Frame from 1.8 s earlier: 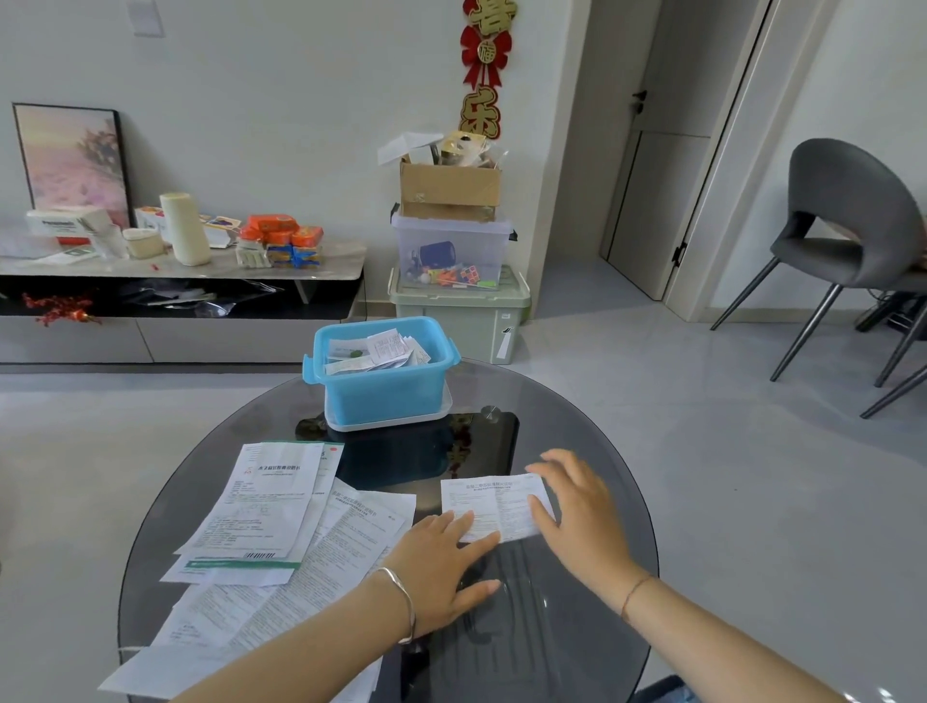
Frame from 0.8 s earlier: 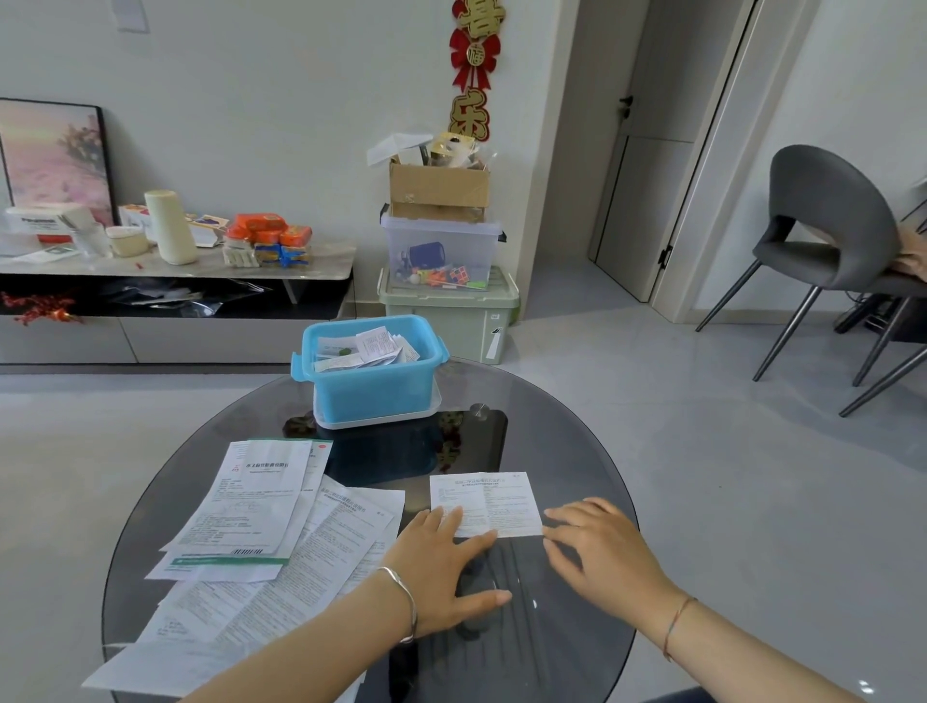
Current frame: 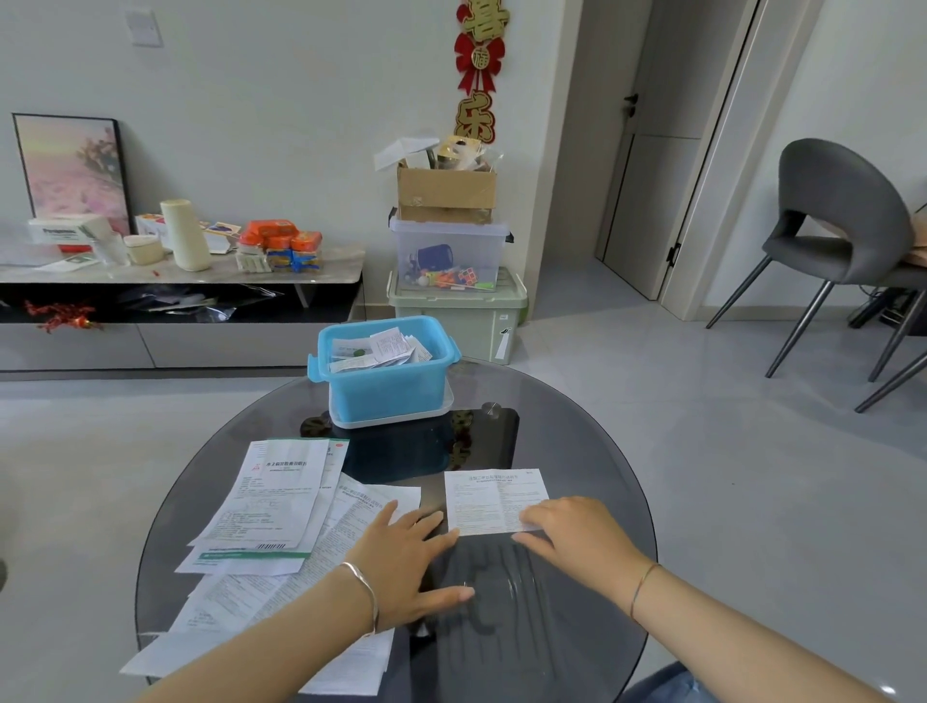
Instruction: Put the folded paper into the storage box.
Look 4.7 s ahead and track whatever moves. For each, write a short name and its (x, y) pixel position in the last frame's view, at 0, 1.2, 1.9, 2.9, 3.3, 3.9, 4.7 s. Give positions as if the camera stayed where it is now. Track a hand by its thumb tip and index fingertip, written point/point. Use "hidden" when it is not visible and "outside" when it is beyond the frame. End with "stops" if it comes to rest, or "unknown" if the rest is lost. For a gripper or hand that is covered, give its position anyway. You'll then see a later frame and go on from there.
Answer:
left hand: (474, 595)/(466, 523) (478, 505)/(478, 488) (478, 528)/(478, 514) (486, 510)/(498, 495) (502, 545)/(501, 516) (514, 554)/(511, 512) (513, 564)/(478, 534)
right hand: (511, 523)/(536, 530) (541, 551)/(524, 526) (532, 520)/(529, 522) (521, 501)/(533, 505) (521, 506)/(516, 508) (558, 538)/(527, 538) (555, 534)/(536, 538)

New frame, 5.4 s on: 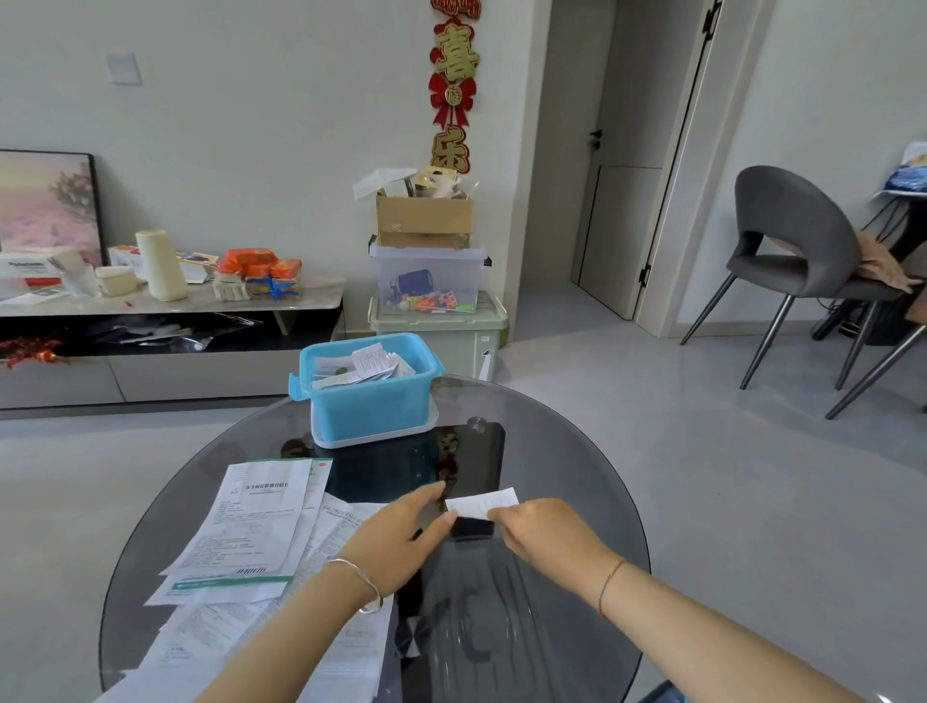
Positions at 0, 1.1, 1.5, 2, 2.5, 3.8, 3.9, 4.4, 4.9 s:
folded white printed leaflet: (481, 504) (463, 463) (451, 458) (450, 464) (450, 471) (443, 470) (442, 469) (423, 436) (389, 371)
left hand: (456, 511)/(448, 474) (447, 474)/(448, 482) (432, 462)/(431, 482) (431, 467)/(418, 475) (443, 476)/(440, 464) (458, 484)/(453, 469) (456, 481)/(452, 468) (427, 447)/(428, 441) (371, 377)/(381, 386)
right hand: (508, 530)/(505, 529) (486, 474)/(478, 475) (471, 471)/(465, 474) (469, 474)/(476, 480) (466, 481)/(463, 487) (462, 473)/(461, 507) (463, 470)/(462, 505) (439, 444)/(443, 476) (403, 377)/(403, 368)

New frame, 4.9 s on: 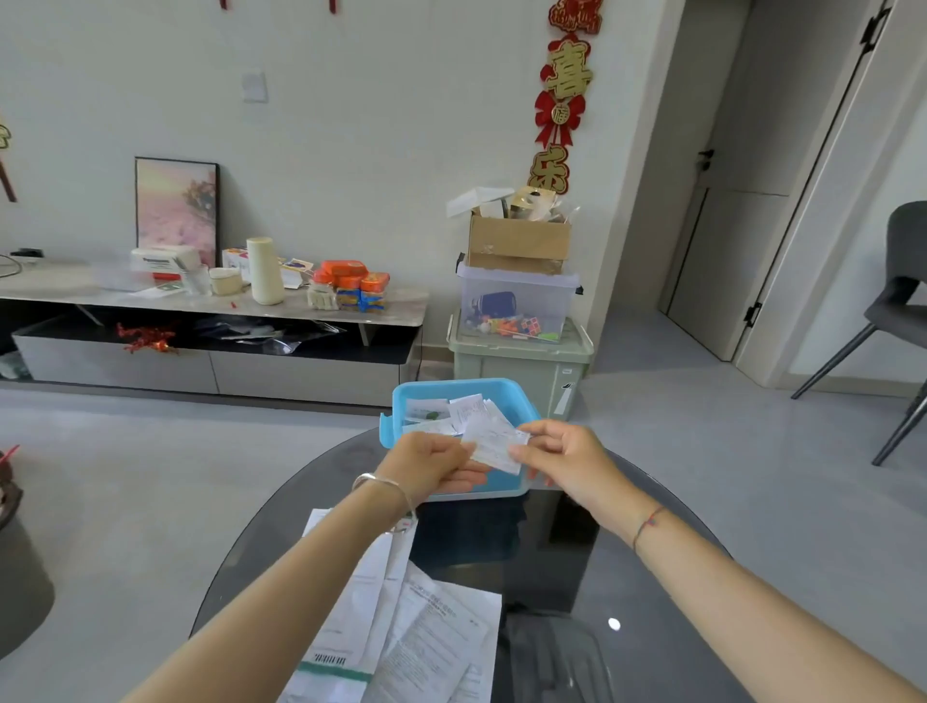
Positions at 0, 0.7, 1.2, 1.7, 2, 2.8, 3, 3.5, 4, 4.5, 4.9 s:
folded white printed leaflet: (494, 439) (489, 418) (472, 419) stops
narrow white leaflet with red logo: (345, 597) (345, 597) (345, 597) (345, 597) (345, 597) (345, 597) (345, 597) (345, 597) (337, 592) (443, 534) (613, 617)
left hand: (473, 443)/(482, 453) (477, 424)/(484, 411) (466, 466)/(464, 420) (413, 626)/(362, 551) (360, 594)/(345, 535) (372, 539)/(358, 500) (389, 571)/(364, 527) (379, 592)/(359, 536) (368, 574)/(358, 536) (415, 515)/(421, 534) (557, 599)/(575, 560)
right hand: (509, 447)/(509, 435) (504, 403)/(527, 405) (512, 485)/(534, 474) (432, 579)/(433, 561) (421, 568)/(412, 561) (432, 550)/(427, 551) (416, 555)/(411, 550) (405, 566)/(399, 560) (379, 568)/(373, 580) (485, 526)/(475, 520) (651, 600)/(619, 573)

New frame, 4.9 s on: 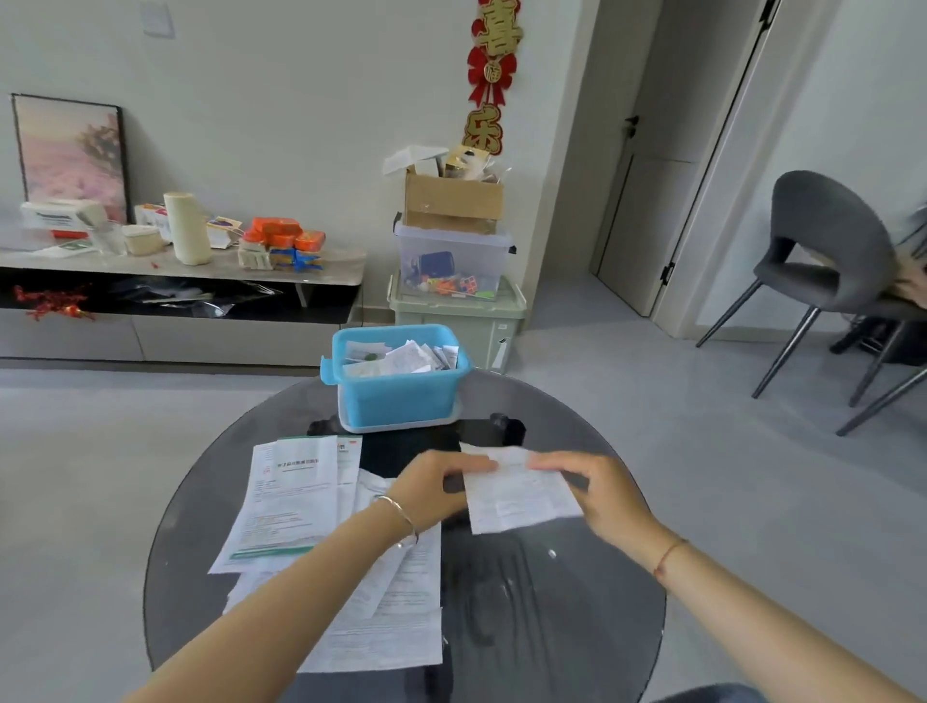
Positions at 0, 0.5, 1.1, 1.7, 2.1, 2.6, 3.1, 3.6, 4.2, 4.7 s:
narrow white leaflet with red logo: (516, 488) (527, 535) (524, 503) (523, 502) (521, 507) (522, 507) (524, 511) (527, 515) (520, 504) (522, 485)
left hand: (479, 491)/(494, 462) (486, 544)/(493, 526) (500, 509)/(473, 503) (527, 565)/(522, 512) (529, 574)/(520, 517) (525, 570)/(521, 524) (507, 564)/(505, 526) (494, 567)/(483, 534) (487, 482)/(474, 469) (503, 472)/(500, 465)
right hand: (552, 485)/(527, 466) (555, 558)/(533, 532) (533, 515)/(542, 523) (537, 518)/(551, 526) (533, 521)/(544, 518) (541, 529)/(529, 530) (567, 575)/(541, 551) (564, 566)/(552, 552) (536, 524)/(535, 531) (556, 485)/(562, 445)

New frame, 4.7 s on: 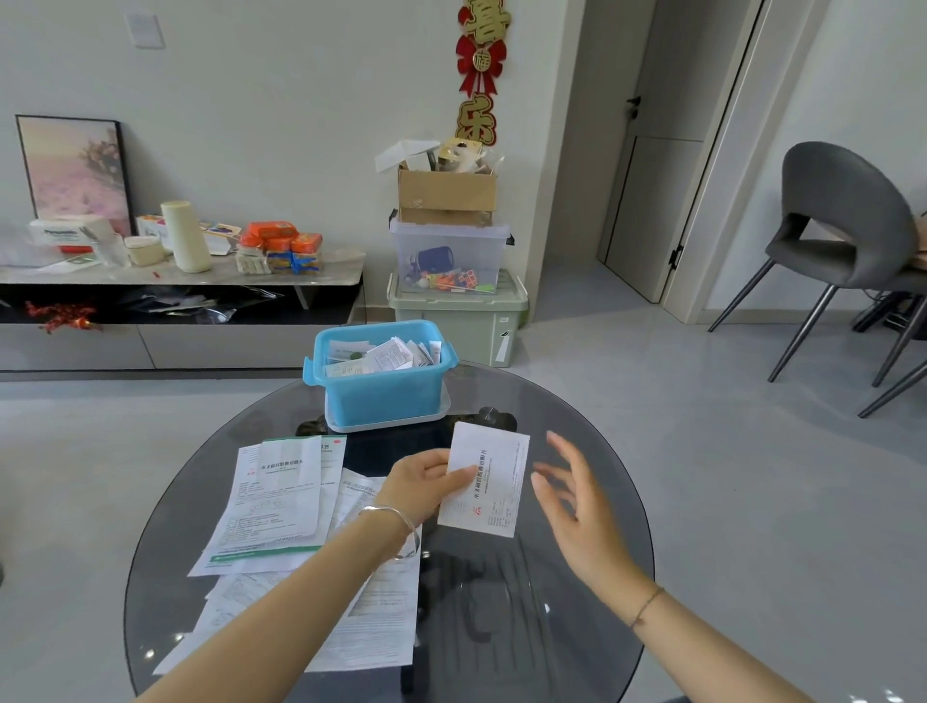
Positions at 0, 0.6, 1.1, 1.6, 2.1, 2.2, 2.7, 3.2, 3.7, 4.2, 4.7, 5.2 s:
narrow white leaflet with red logo: (485, 480) (496, 535) (499, 518) (497, 521) (501, 520) (502, 520) (504, 518) (506, 521) (492, 519) (493, 482) (495, 465) (498, 450)
left hand: (477, 466)/(476, 459) (466, 579)/(488, 550) (480, 514)/(472, 484) (489, 541)/(497, 509) (495, 563)/(503, 525) (498, 566)/(505, 524) (493, 569)/(506, 528) (475, 560)/(487, 528) (472, 529)/(482, 497) (474, 488)/(473, 479) (483, 489)/(489, 470) (483, 448)/(479, 468)
right hand: (531, 478)/(538, 437) (534, 572)/(522, 559) (514, 529)/(521, 534) (517, 525)/(532, 515) (527, 526)/(532, 522) (527, 526)/(532, 523) (528, 560)/(506, 555) (561, 566)/(538, 563) (513, 527)/(500, 504) (521, 480)/(510, 457) (516, 484)/(512, 477) (514, 459)/(506, 470)

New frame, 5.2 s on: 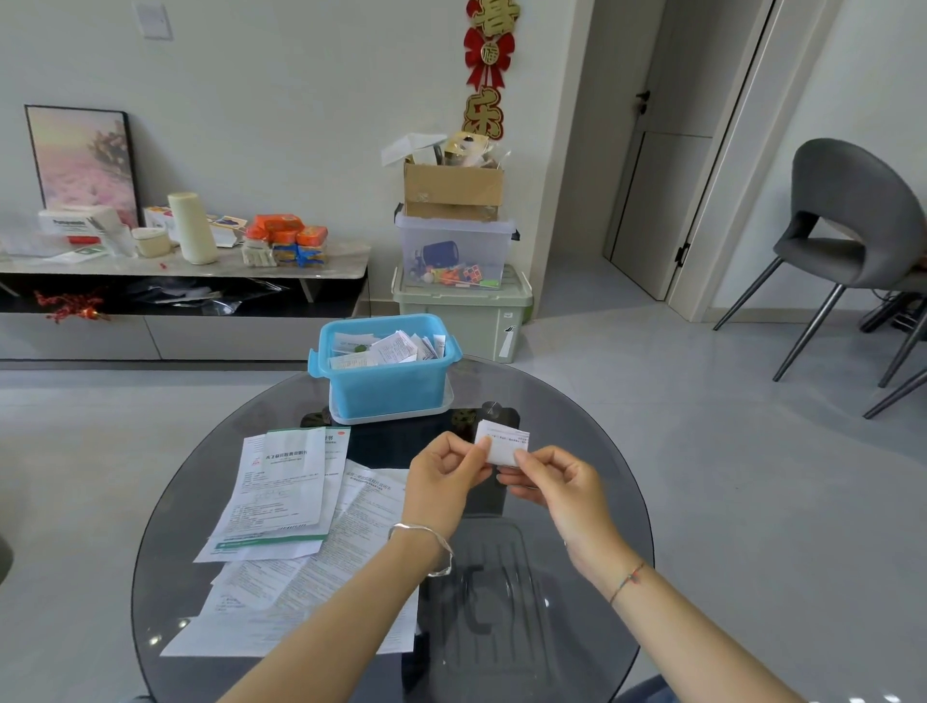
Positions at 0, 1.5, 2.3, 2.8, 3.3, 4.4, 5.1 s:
narrow white leaflet with red logo: (501, 444) (408, 385) (361, 356) (352, 357) stops
narrow white leaflet with red logo: (281, 481) (281, 481) (281, 481) (281, 481) (283, 480) (503, 516) (499, 492)
left hand: (487, 441)/(482, 461) (401, 395)/(405, 390) (272, 398)/(272, 393) (277, 446)/(260, 426) (271, 439)/(242, 413) (473, 542)/(483, 523) (479, 493)/(482, 455)
right hand: (517, 453)/(509, 464) (420, 374)/(401, 386) (367, 348)/(371, 359) (341, 397)/(347, 396) (313, 443)/(312, 438) (537, 543)/(515, 530) (516, 494)/(529, 503)

